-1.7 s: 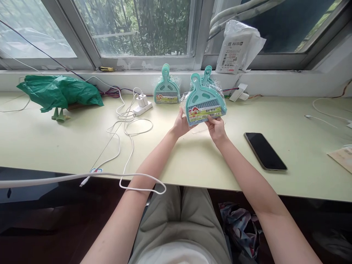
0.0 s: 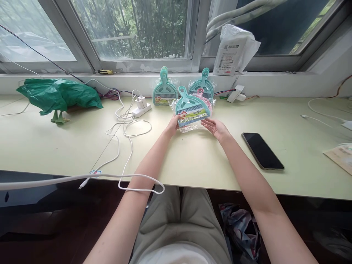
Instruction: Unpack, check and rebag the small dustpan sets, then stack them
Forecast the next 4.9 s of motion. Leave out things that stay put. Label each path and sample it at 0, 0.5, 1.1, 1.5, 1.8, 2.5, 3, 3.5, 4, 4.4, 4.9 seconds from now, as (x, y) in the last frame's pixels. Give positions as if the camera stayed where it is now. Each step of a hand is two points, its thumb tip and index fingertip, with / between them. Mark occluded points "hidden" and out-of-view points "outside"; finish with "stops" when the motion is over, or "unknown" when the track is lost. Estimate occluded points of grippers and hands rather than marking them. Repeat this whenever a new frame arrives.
teal dustpan set in clear bag: (191, 111) (187, 112) (193, 116) (189, 114) (190, 114) (193, 118) (195, 117) (197, 117) (200, 115) (204, 114) (203, 113)
left hand: (182, 117)/(181, 112) (177, 117)/(179, 114) (181, 121)/(185, 118) (179, 119)/(182, 117) (181, 119)/(183, 118) (185, 126)/(187, 122) (187, 127)/(189, 122) (189, 128)/(191, 121) (190, 120)/(181, 110) (197, 129)/(198, 121) (193, 118)/(194, 118)
right hand: (209, 120)/(207, 118) (204, 122)/(209, 107) (212, 114)/(208, 116) (197, 124)/(197, 116) (200, 121)/(197, 121) (205, 120)/(204, 119) (205, 120)/(206, 119) (211, 116)/(212, 116) (212, 116)/(216, 113) (218, 115)/(221, 114) (216, 114)/(219, 112)

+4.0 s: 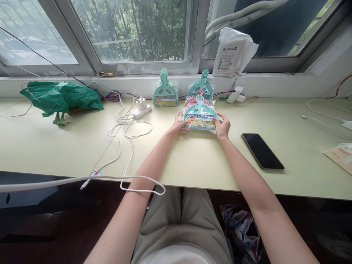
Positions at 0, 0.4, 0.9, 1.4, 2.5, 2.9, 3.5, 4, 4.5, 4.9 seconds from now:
teal dustpan set in clear bag: (200, 116) (204, 115) (203, 114) (197, 111) stops
left hand: (190, 121)/(181, 112) (197, 130)/(198, 122) (193, 119)/(194, 119) (185, 116)/(188, 115) (186, 120)/(185, 116) (186, 120)/(183, 117) (186, 119)/(184, 116) (184, 119)/(183, 116) (184, 119)/(183, 117) (185, 124)/(185, 118)
right hand: (212, 117)/(215, 114) (218, 116)/(220, 114) (216, 115)/(218, 113) (205, 119)/(212, 108) (207, 121)/(209, 115) (207, 121)/(210, 115) (201, 123)/(208, 116) (203, 123)/(207, 116) stops

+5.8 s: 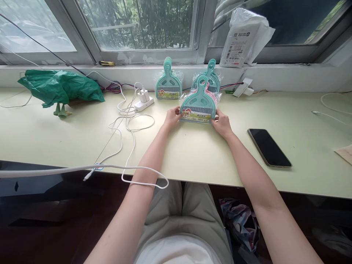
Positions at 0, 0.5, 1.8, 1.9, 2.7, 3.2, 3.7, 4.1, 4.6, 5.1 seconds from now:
teal dustpan set in clear bag: (198, 105) (188, 103) (168, 88) stops
pink dustpan set in clear bag: (211, 95) (211, 95) (211, 95) (211, 95) (211, 95) (211, 95) (199, 103) (203, 106) stops
left hand: (183, 115)/(185, 110) (172, 112)/(174, 108) (163, 109)/(162, 103) (163, 109)/(162, 104) (164, 110)/(163, 105) (163, 110)/(163, 104) (162, 109)/(164, 106) (160, 104)/(163, 97) (162, 99)/(163, 100) (161, 97)/(162, 98)
right hand: (211, 119)/(210, 110) (201, 116)/(201, 108) (182, 98)/(183, 93) (182, 98)/(182, 93) (177, 101)/(184, 92) (178, 99)/(183, 94) (210, 108)/(214, 102) (214, 118)/(219, 112) (215, 118)/(215, 113) (215, 118)/(215, 113)

